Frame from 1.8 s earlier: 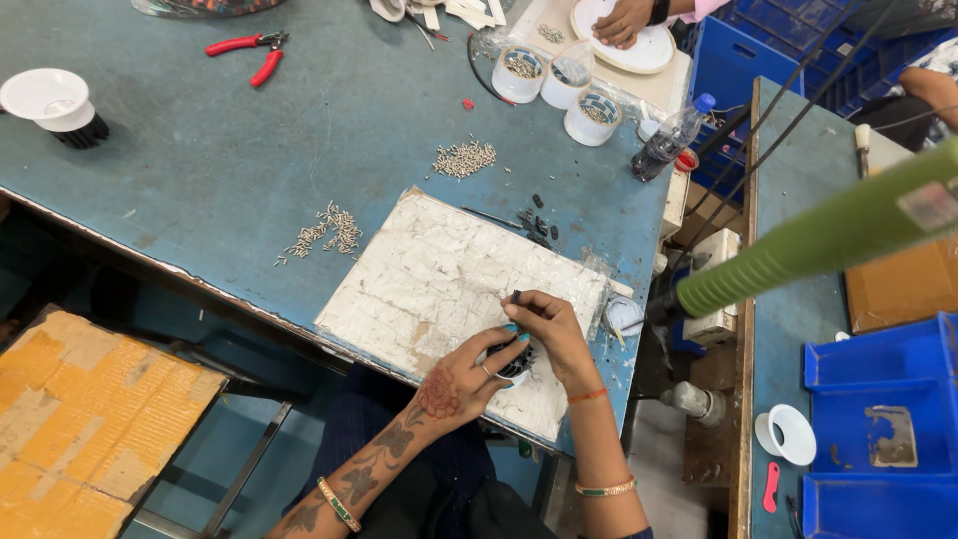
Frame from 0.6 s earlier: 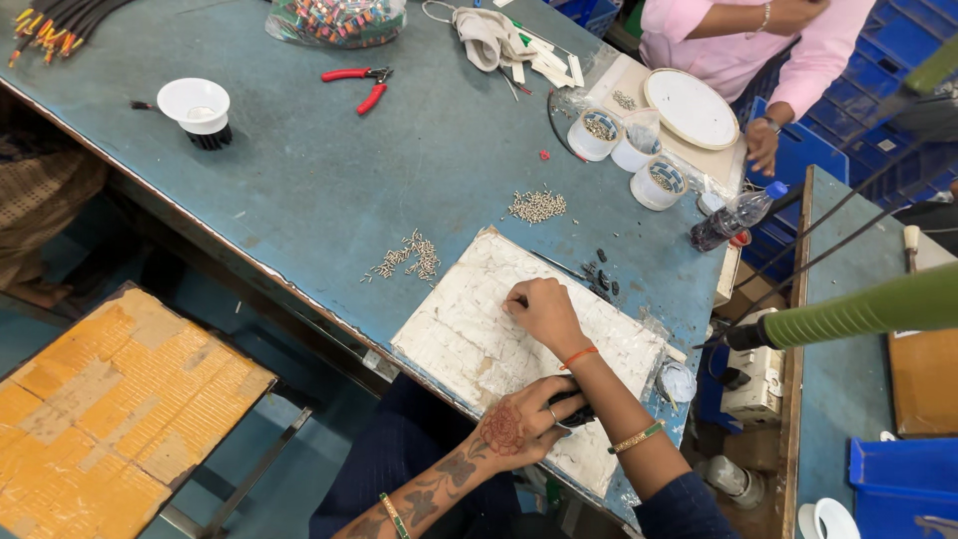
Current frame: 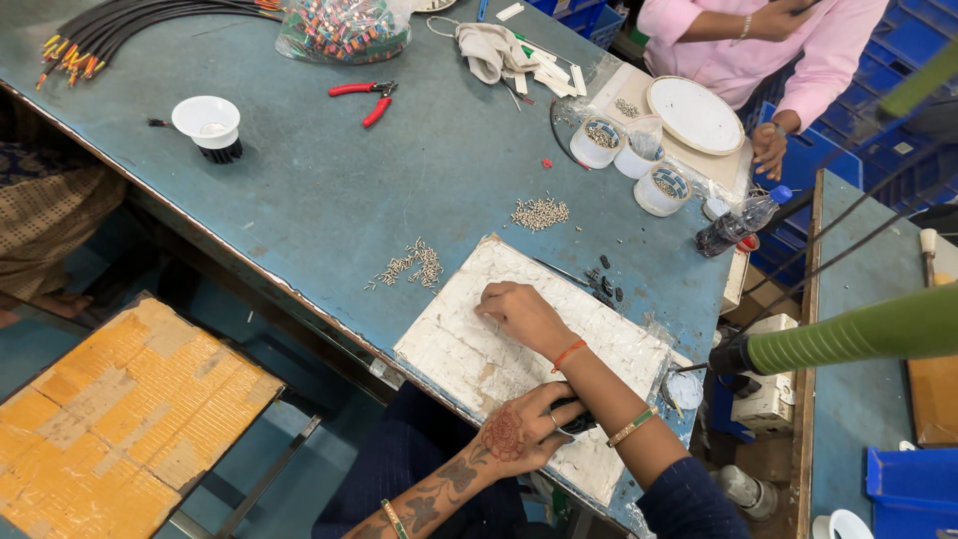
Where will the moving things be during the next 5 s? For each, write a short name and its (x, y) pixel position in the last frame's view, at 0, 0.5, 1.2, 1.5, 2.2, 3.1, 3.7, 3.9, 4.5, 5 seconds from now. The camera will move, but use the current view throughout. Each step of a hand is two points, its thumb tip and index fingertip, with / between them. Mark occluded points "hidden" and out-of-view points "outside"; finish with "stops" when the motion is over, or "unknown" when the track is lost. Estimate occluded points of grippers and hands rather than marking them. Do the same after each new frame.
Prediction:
green electric screwdriver: (865, 332) (865, 332) (865, 332) (865, 332) (865, 332) (865, 332) (865, 332) (865, 332) (865, 332) outside
small silver screw: hidden hidden hidden hidden (512, 271) (689, 425) (672, 407) (670, 409) (681, 382) (687, 410)
right hand: (489, 314)/(478, 311) (492, 309)/(481, 304) (493, 305)/(480, 304) (490, 305)/(482, 299) (519, 274)/(513, 270) (689, 434)/(695, 423) (682, 430)/(678, 415) (681, 422)/(681, 413) (688, 390)/(698, 373) (694, 419)/(702, 398)

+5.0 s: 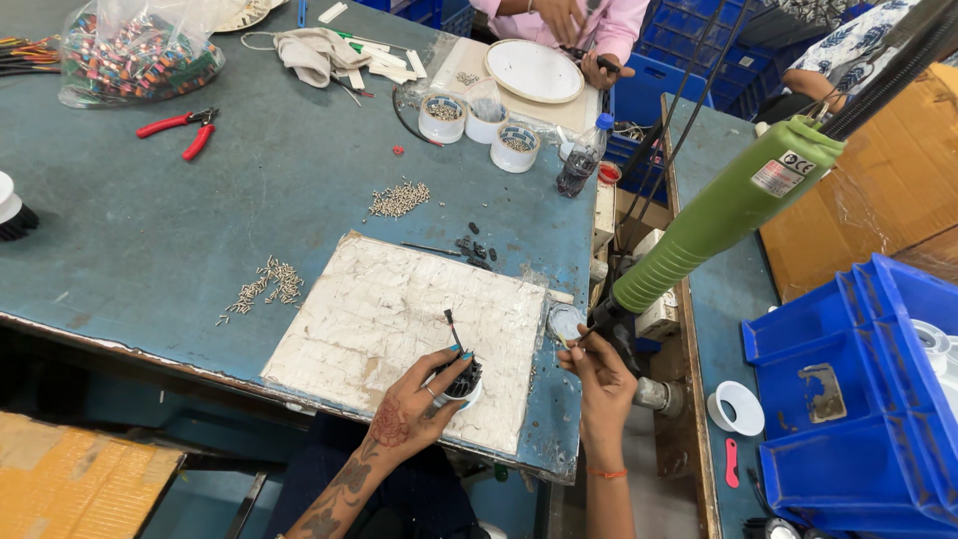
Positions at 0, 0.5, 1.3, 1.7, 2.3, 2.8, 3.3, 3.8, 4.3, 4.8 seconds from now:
green electric screwdriver: (718, 217) (696, 228) (748, 204) (732, 197) (669, 182) (678, 229) (625, 309) (613, 320) (604, 321) (564, 313)
small silver screw: (570, 344) (541, 359) (578, 340) (583, 322) (542, 300) (511, 354) (479, 381) hidden hidden hidden
right hand: (577, 351)/(582, 329) (551, 363)/(554, 340) (590, 340)/(596, 324) (590, 330)/(598, 316) (725, 215)/(642, 163) (741, 248)/(632, 234) (675, 337)/(587, 310) (659, 352)/(579, 323) (646, 351)/(572, 317) (604, 330)/(538, 303)

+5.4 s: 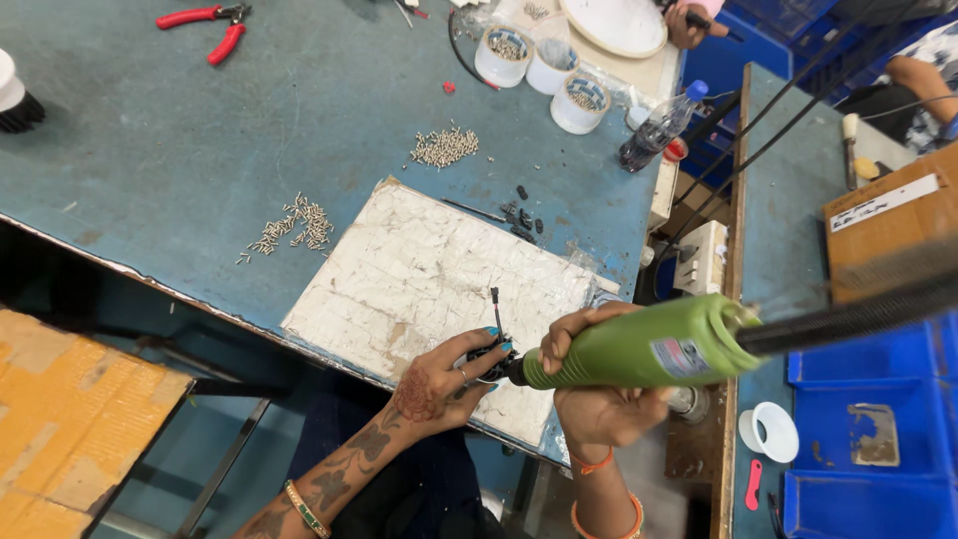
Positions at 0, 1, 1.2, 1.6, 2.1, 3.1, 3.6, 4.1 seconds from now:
white and black lamp housing with wire: (488, 364) (485, 371) (486, 369) (473, 371) (472, 372) (488, 375) (520, 394) (657, 404)
green electric screwdriver: (632, 347) (625, 372) (641, 356) (838, 356) outside stops
left hand: (487, 389)/(505, 351) (487, 396)/(503, 356) (485, 397)/(502, 356) (481, 371)/(483, 331) (439, 351)/(461, 317) (463, 360)/(462, 321) (478, 371)/(493, 342) (460, 361)/(458, 321)
right hand: (675, 375)/(597, 316) (679, 389)/(598, 326) (698, 372)/(618, 309) (711, 393)/(768, 356) (442, 420)/(511, 342) (469, 415)/(523, 345) (505, 431)/(546, 358) (679, 428)/(674, 373)

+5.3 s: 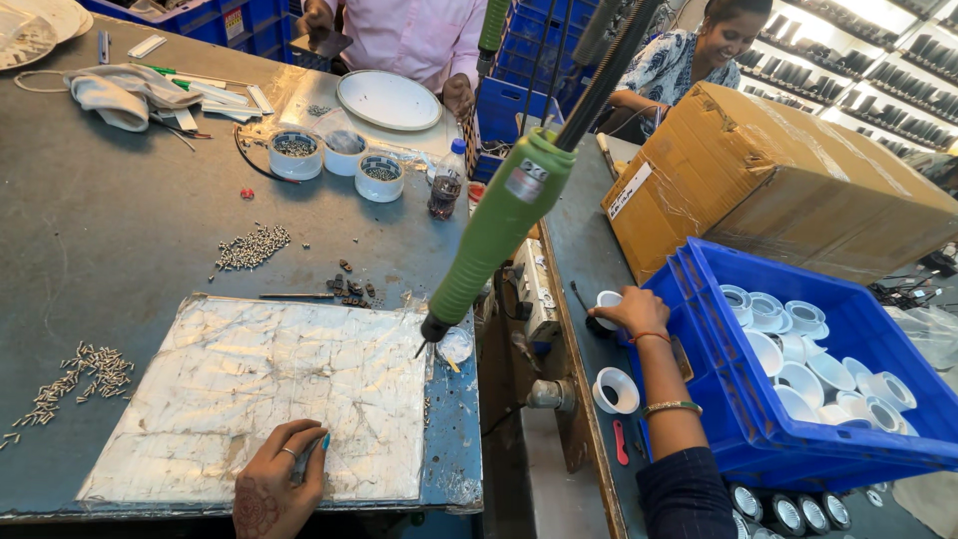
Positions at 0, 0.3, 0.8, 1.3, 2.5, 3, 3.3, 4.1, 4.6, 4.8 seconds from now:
white and black lamp housing with wire: (606, 313) (618, 330) stops
green electric screwdriver: (498, 229) (498, 229) (519, 245) (326, 481) outside (387, 525) (388, 512) (410, 486) stops
left hand: (321, 447)/(322, 432) (319, 448)/(320, 434) (319, 447)/(324, 428) (412, 452)/(404, 414) (434, 474)/(414, 431) (421, 470)/(432, 426) (430, 476)/(411, 429) (430, 472)/(412, 424) (431, 472)/(418, 418) (427, 458)/(423, 420)
right hand: (591, 313)/(623, 303) (604, 277)/(622, 263) (527, 231)/(524, 187) (378, 345)/(412, 309) (436, 327)/(451, 312) stops

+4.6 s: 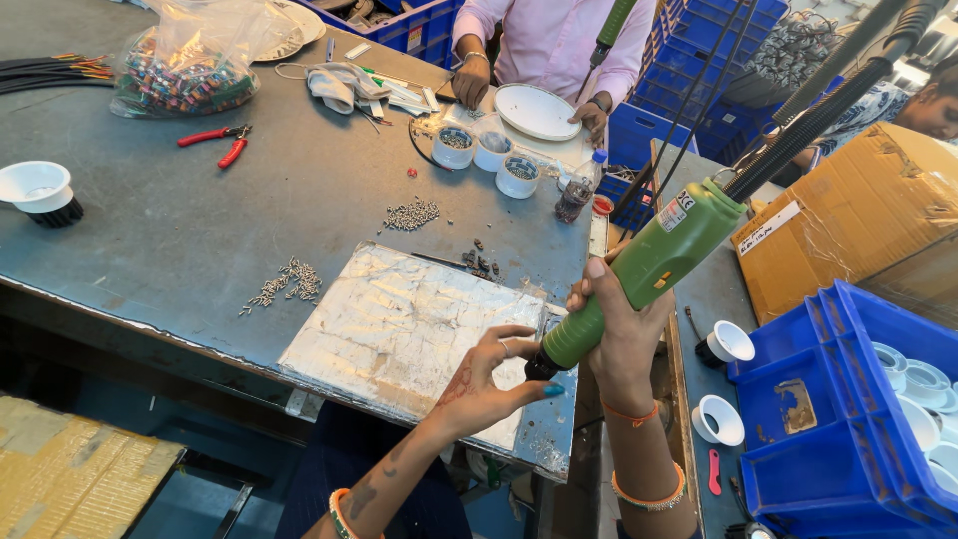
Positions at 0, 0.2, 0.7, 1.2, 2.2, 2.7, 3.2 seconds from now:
white and black lamp housing with wire: (726, 344) (726, 344) (726, 344) (726, 344) (726, 344) (710, 348) (704, 325)
green electric screwdriver: (644, 273) (645, 274) (644, 273) (642, 277) (644, 277) (650, 242) (644, 238)
left hand: (551, 395)/(544, 353) (547, 385)/(548, 356) (550, 391)/(543, 356) (549, 388)/(545, 351) (548, 381)/(549, 345) (567, 349)/(564, 316) (571, 335)/(564, 290)
right hand: (593, 264)/(603, 262) (596, 266)/(604, 262) (595, 264)/(602, 264) (592, 269)/(606, 264) (631, 282)/(616, 249) (715, 363)/(697, 313) (690, 342)/(715, 314)

